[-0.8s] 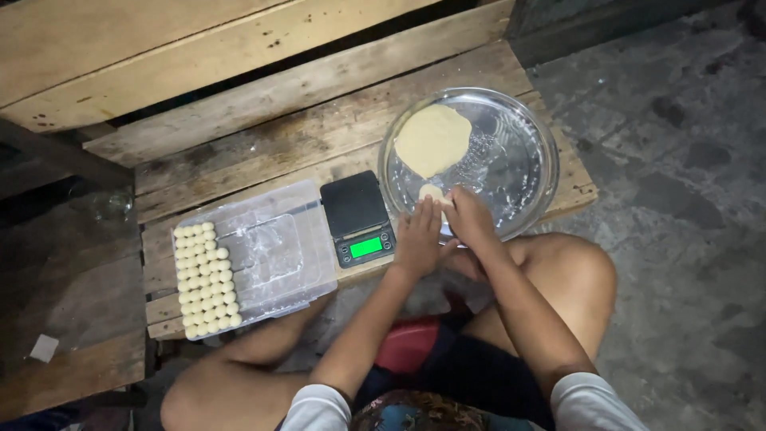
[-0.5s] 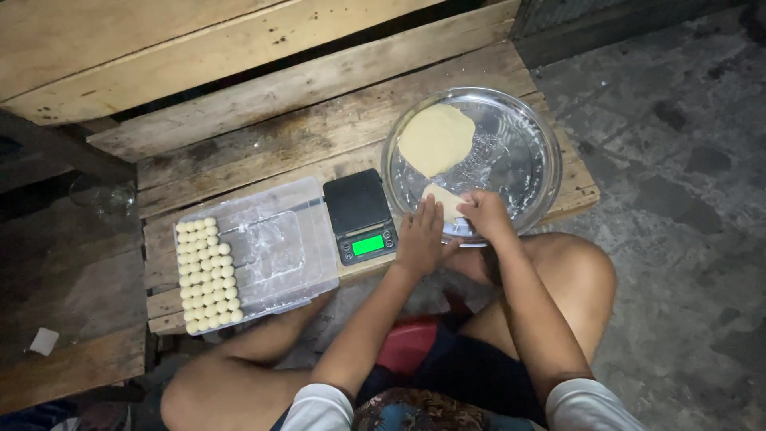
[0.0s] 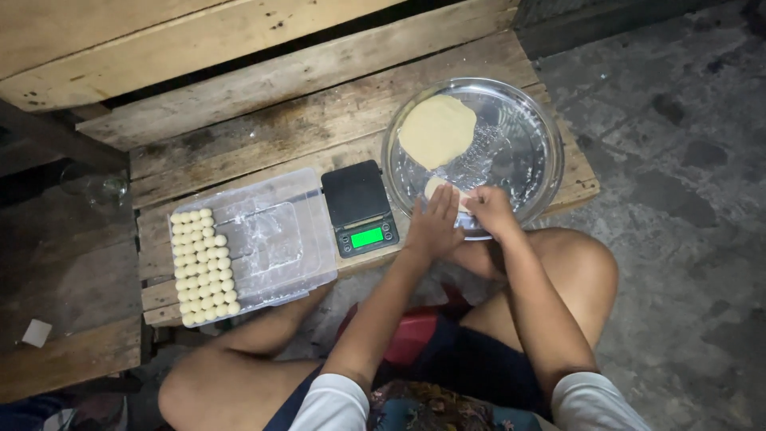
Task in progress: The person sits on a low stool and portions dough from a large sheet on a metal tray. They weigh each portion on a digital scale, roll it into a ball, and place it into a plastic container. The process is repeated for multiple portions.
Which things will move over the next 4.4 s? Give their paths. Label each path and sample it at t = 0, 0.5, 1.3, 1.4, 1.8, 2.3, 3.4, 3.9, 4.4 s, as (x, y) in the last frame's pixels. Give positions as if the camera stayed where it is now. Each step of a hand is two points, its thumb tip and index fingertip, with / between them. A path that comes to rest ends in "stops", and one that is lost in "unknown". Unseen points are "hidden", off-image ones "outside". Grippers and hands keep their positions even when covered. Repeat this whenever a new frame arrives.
small dough portion: (469, 199) (497, 184) (392, 210) (375, 203) (365, 200) (351, 186) stops
tiny pinch of dough: hidden hidden hidden hidden hidden hidden (486, 179) (431, 197) (364, 198)
left hand: (462, 230)/(458, 194) (461, 228)/(457, 191) (398, 214)/(390, 209) (378, 207)/(369, 197) (360, 204)/(358, 198) (364, 214)/(361, 207) (464, 225)/(453, 191) (429, 199)/(433, 197) (362, 202)/(360, 204)
right hand: (466, 202)/(466, 201) (502, 183)/(501, 175) (458, 196)/(478, 162) (476, 184)/(494, 157) (455, 194)/(469, 180) (452, 195)/(459, 189) (491, 178)/(484, 178) (450, 207)/(430, 193) (455, 199)/(459, 171)

